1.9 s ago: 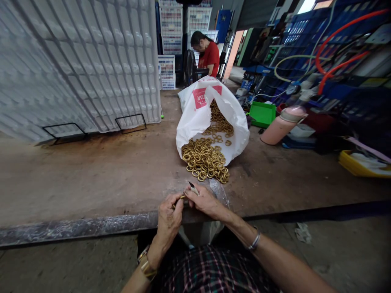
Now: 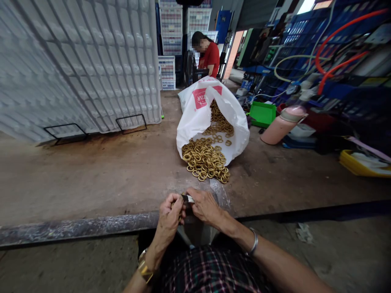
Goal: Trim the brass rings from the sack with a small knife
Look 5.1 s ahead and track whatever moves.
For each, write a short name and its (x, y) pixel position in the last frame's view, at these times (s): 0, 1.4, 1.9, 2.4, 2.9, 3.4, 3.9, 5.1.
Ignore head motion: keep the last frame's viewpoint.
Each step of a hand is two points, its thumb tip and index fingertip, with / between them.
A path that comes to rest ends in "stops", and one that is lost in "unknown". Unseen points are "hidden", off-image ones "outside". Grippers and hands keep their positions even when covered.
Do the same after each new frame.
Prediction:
small knife with white-wrapped handle: (189, 199) (203, 183) (207, 183) (207, 183) (215, 180) (212, 181) (209, 183) (191, 191)
brass ring: hidden hidden hidden hidden (207, 182) (206, 184) (203, 185) (186, 188)
right hand: (194, 202)/(187, 199) (209, 185)/(203, 181) (213, 186)/(204, 179) (212, 186)/(204, 180) (211, 177)/(207, 177) (208, 180)/(204, 178) (202, 181)/(203, 186) (194, 194)/(189, 193)

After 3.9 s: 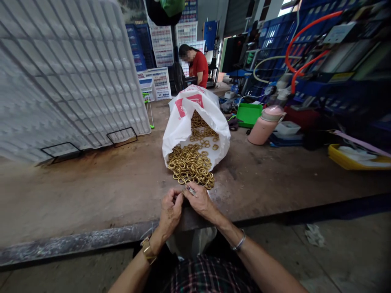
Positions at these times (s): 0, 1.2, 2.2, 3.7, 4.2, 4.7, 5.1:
small knife with white-wrapped handle: (191, 190) (176, 199) (175, 190) (174, 193) (175, 194) (176, 194) (173, 206)
brass ring: (185, 193) (166, 197) (163, 198) (164, 200) (165, 204) stops
left hand: (182, 194)/(184, 196) (166, 198)/(168, 202) (159, 199)/(162, 204) (162, 201)/(163, 202) (163, 203)/(166, 207) stops
right hand: (184, 189)/(185, 194) (178, 202)/(175, 201) (167, 193)/(168, 204) (164, 198)/(167, 201) (166, 198)/(169, 203) (168, 196)/(168, 201) (175, 208)/(170, 209)

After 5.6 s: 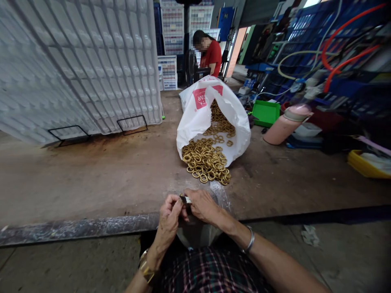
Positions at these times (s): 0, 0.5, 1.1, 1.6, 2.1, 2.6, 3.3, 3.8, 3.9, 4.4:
small knife with white-wrapped handle: (186, 200) (203, 181) (202, 182) (191, 190) (190, 188) (191, 189) (188, 199) stops
brass ring: (181, 199) (184, 202) (178, 208) hidden hidden hidden hidden hidden hidden hidden
brass ring: hidden hidden (198, 185) (181, 194) (182, 195) (181, 198) (180, 198) (180, 199) (180, 198) (182, 202)
left hand: (182, 199)/(182, 205) (184, 202)/(185, 208) (178, 195)/(178, 202) (180, 194)/(180, 197) (182, 195)/(183, 199) (182, 197)/(183, 203) (179, 197)/(179, 202) (180, 198)/(180, 204) (180, 198)/(180, 204) (181, 201)/(181, 209)
right hand: (191, 201)/(186, 200) (206, 185)/(202, 180) (204, 184)/(199, 178) (184, 191)/(183, 193) (183, 190)/(187, 197) (183, 190)/(185, 199) (190, 201)/(183, 201) (190, 202)/(184, 200) stops

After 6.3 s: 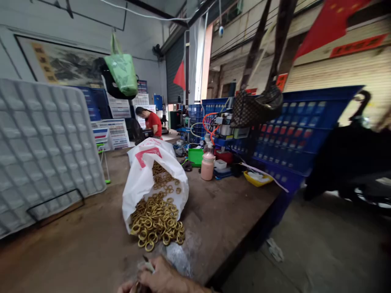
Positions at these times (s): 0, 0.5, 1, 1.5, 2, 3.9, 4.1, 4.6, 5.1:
small knife with white-wrapped handle: (149, 265) (150, 264) (151, 274) (152, 285) outside (147, 271) (143, 278) (147, 271) outside
brass ring: hidden (139, 279) outside outside outside hidden hidden hidden hidden

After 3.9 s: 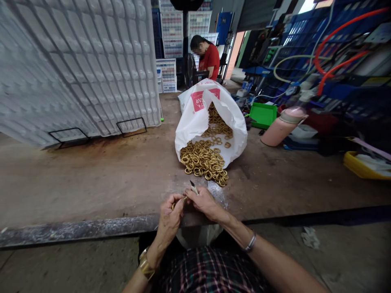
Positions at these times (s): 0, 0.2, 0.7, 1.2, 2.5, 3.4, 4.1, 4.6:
small knife with white-wrapped handle: (194, 188) (191, 191) (194, 188) (187, 200) (197, 172) (191, 189) (194, 186) (191, 190)
brass ring: (185, 198) (183, 198) (184, 198) (181, 199) (179, 205) hidden hidden hidden
left hand: (185, 198)/(185, 202) (185, 197)/(184, 202) (183, 197)/(185, 204) (182, 197)/(182, 204) (180, 202)/(181, 199) (179, 194)/(179, 194) (183, 197)/(183, 198) (184, 196)/(183, 200)
right hand: (185, 192)/(188, 199) (184, 193)/(188, 200) (187, 189)/(187, 200) (191, 201)/(186, 200) (203, 174)/(202, 172) (181, 189)/(183, 199) (185, 189)/(186, 196) (184, 193)/(185, 198)

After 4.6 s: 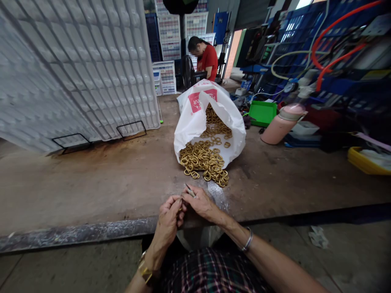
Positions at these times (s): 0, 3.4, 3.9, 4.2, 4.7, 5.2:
small knife with white-wrapped handle: (190, 191) (207, 186) (206, 186) (210, 189) (227, 182) (204, 186)
brass ring: hidden hidden hidden (208, 182) (208, 182) (197, 186)
right hand: (184, 194)/(185, 200) (210, 187)/(208, 182) (212, 187)/(208, 183) (215, 192)/(207, 183) (227, 183)/(227, 179) (208, 187)/(201, 180)

